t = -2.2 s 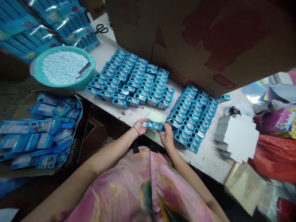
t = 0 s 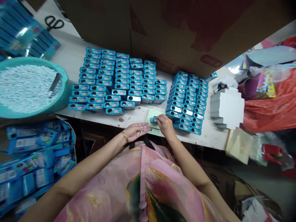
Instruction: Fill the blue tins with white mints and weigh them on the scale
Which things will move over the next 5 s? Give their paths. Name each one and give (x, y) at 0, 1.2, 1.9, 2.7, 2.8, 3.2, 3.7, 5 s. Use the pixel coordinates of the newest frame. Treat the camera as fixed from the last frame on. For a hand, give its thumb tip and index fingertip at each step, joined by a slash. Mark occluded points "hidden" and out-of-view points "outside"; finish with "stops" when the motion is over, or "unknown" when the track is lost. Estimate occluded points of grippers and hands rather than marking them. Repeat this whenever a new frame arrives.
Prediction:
blue tin: (157, 120) (148, 118) (130, 110) stops
blue tin: (173, 114) (173, 114) (175, 114) (155, 118) stops
handful of white mints: (141, 129) (122, 138) (127, 135) (127, 135) (126, 135) (125, 134) (130, 133) (141, 116)
left hand: (145, 130)/(148, 125) (125, 136)/(126, 129) (129, 132)/(130, 126) (130, 132)/(130, 127) (129, 132)/(130, 127) (128, 131)/(129, 127) (133, 133)/(136, 126) (147, 117)/(147, 113)
right hand: (157, 120)/(155, 119) (149, 122)/(148, 114) (174, 117)/(172, 115) (160, 121)/(159, 116) (162, 121)/(160, 117) (157, 119)/(154, 116) (160, 123)/(157, 120) (160, 120)/(157, 116)

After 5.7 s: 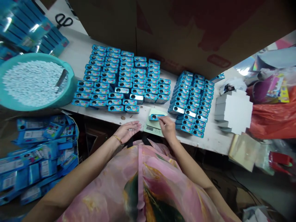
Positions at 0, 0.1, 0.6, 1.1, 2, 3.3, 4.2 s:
left hand: (136, 127)/(139, 123) (138, 133)/(142, 127) (131, 143)/(136, 136) (133, 140)/(138, 134) (132, 143)/(138, 132) (128, 130)/(136, 131) unknown
right hand: (158, 121)/(155, 119) (147, 130)/(144, 127) (131, 143)/(132, 141) (138, 135)/(135, 135) (130, 141)/(128, 141) (134, 141)/(133, 140) (165, 127)/(164, 125)

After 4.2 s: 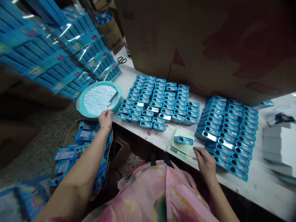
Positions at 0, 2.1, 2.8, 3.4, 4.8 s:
handful of white mints: hidden (143, 135) (159, 149) (161, 147) (157, 148)
right hand: (196, 152)/(193, 149) (159, 155)/(155, 151) (164, 153)/(160, 151) (186, 140)/(183, 136) (188, 140)/(185, 135)

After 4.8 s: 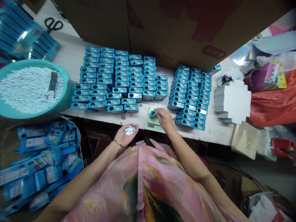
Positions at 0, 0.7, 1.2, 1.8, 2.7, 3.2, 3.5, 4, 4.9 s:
blue tin: (155, 114) (157, 114) (156, 114) (156, 113) (157, 113) (152, 110) (141, 102) stops
blue tin: (177, 105) (177, 105) (177, 105) (177, 105) (177, 105) (177, 105) (177, 105) (178, 106) (158, 114)
handful of white mints: (130, 130) (122, 130) (121, 130) (141, 134) (117, 131) (111, 135) (110, 135) (119, 128) (125, 130)
left hand: (130, 126)/(131, 125) (123, 126)/(125, 123) (121, 126)/(125, 124) (145, 129)/(148, 125) (119, 127)/(122, 124) (113, 130)/(115, 126) (112, 130)/(114, 126) (120, 124)/(122, 120) (125, 126)/(129, 124)
right hand: (158, 113)/(154, 110) (160, 119)/(159, 108) (159, 118)/(158, 108) (146, 129)/(142, 127) (161, 119)/(162, 108) (154, 113)/(152, 106) (142, 104)/(140, 98) (177, 107)/(175, 107) (169, 121)/(171, 115)

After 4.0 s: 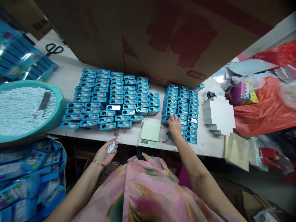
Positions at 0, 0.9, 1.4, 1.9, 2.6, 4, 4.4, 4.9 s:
blue tin: (170, 121) (152, 131) (152, 130) (145, 135) (148, 134) (152, 131) stops
handful of white mints: (111, 147) (118, 150) (116, 152) (134, 139) (138, 135) (127, 157) (125, 159) (136, 141)
left hand: (113, 143)/(115, 139) (119, 145)/(122, 142) (116, 147)/(120, 144) (134, 133)/(138, 132) (139, 129)/(140, 129) (130, 150)/(132, 150) (129, 151)/(130, 151) (138, 136)/(141, 134)
right hand: (170, 122)/(168, 122) (163, 137)/(165, 130) (156, 135)/(158, 126) (152, 137)/(148, 130) (154, 136)/(148, 131) (132, 158)/(132, 152) (132, 157)/(129, 156) (151, 133)/(147, 131)

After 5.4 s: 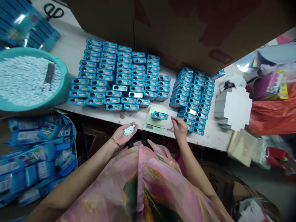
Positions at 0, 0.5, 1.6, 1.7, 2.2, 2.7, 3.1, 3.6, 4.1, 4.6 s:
handful of white mints: (129, 130) (137, 134) (121, 131) (121, 131) (119, 133) (136, 135) (140, 127) (127, 129) (119, 137) (120, 134)
left hand: (131, 125)/(133, 123) (139, 130)/(143, 127) (124, 126)/(126, 124) (123, 127)/(126, 124) (122, 129)/(125, 125) (139, 130)/(142, 129) (143, 123)/(148, 119) (131, 123)/(133, 122) (121, 130)/(123, 129) (124, 128)/(125, 126)
right hand: (174, 120)/(171, 118) (146, 133)/(142, 128) (168, 120)/(170, 112) (165, 120)/(168, 111) (162, 121)/(164, 112) (141, 131)/(138, 129) (163, 116)/(160, 116) (157, 123)/(154, 121) (139, 117)/(136, 118) (167, 117)/(168, 109)

